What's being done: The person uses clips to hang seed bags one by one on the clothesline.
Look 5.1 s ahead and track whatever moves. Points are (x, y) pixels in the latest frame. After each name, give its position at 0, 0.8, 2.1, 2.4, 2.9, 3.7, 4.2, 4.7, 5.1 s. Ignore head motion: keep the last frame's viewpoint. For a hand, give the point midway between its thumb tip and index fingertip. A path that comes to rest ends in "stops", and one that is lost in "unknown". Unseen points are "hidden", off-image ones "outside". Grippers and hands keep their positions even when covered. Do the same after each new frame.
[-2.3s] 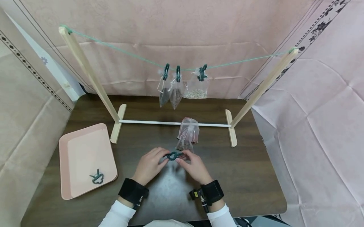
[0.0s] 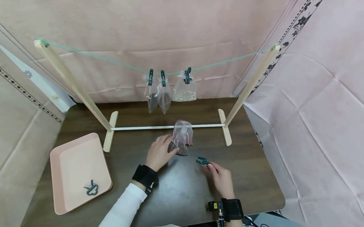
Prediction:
dark green plastic clip: (202, 161) (206, 166) (200, 145) (196, 125) (174, 93) (148, 63) (143, 65) (141, 70) (138, 72)
mesh bag of brown seeds: (180, 141) (183, 140) (175, 150) (167, 142) (146, 122) (136, 92) stops
left hand: (175, 143) (181, 137) (173, 144) (162, 134) (139, 112) (128, 75) stops
right hand: (206, 165) (210, 169) (204, 149) (200, 130) (177, 98) (147, 64) (143, 66) (140, 70) (136, 72)

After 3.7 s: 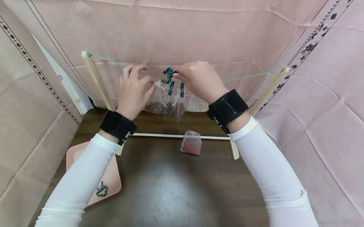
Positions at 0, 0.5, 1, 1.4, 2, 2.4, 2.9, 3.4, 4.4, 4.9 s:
dark green plastic clip: (169, 75) (163, 76) (161, 80) (157, 82) (155, 88) (156, 89) (157, 86) stops
left hand: (154, 84) (154, 82) (154, 81) (152, 82) (151, 84) (151, 84) (150, 87) (143, 100) (134, 160) (101, 173)
right hand: (174, 76) (168, 77) (164, 81) (160, 83) (159, 91) (159, 92) (156, 86) (176, 103) (192, 167) (197, 169)

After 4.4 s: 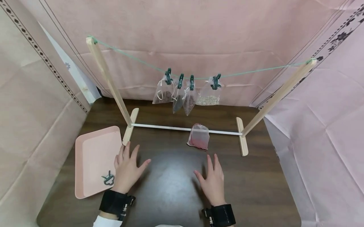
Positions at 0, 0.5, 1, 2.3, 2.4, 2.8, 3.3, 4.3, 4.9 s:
dark green plastic clip: (108, 178) (108, 178) (110, 176) (102, 176) (102, 176) (102, 174) (144, 157) (179, 162) (181, 165)
left hand: (141, 153) (108, 165) (109, 173) (101, 175) (100, 177) (102, 174) (144, 156) (176, 165) (179, 167)
right hand: (200, 164) (204, 165) stops

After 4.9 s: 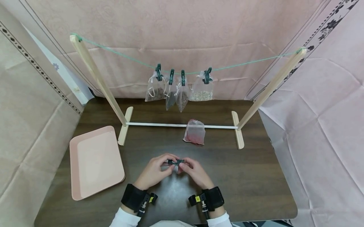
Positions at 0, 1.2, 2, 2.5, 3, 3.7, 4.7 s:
dark green plastic clip: (175, 162) (179, 160) (179, 163) (187, 158) (205, 156) (217, 161) (221, 165)
mesh bag of red seeds: (195, 132) (195, 132) (195, 132) (195, 132) (195, 132) (197, 132) (204, 139)
left hand: (175, 164) (175, 161) (175, 163) (181, 156) (188, 131) (191, 124) (202, 127)
right hand: (178, 164) (184, 163) (184, 166) (192, 163) (208, 163) (218, 168) (223, 171)

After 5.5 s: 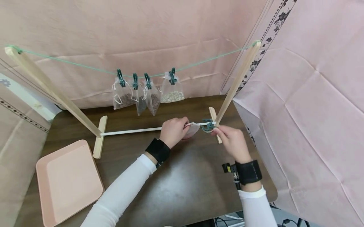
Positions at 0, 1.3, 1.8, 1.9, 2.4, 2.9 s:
dark green plastic clip: (208, 125) (204, 64) (198, 63) (197, 65) (193, 72) (189, 75)
mesh bag of red seeds: (191, 131) (197, 85) (195, 84) (194, 85) (190, 88) (187, 91)
left hand: (187, 125) (194, 68) (191, 69) (191, 70) (188, 74) (183, 77)
right hand: (212, 131) (213, 66) (204, 64) (203, 66) (198, 76) (192, 78)

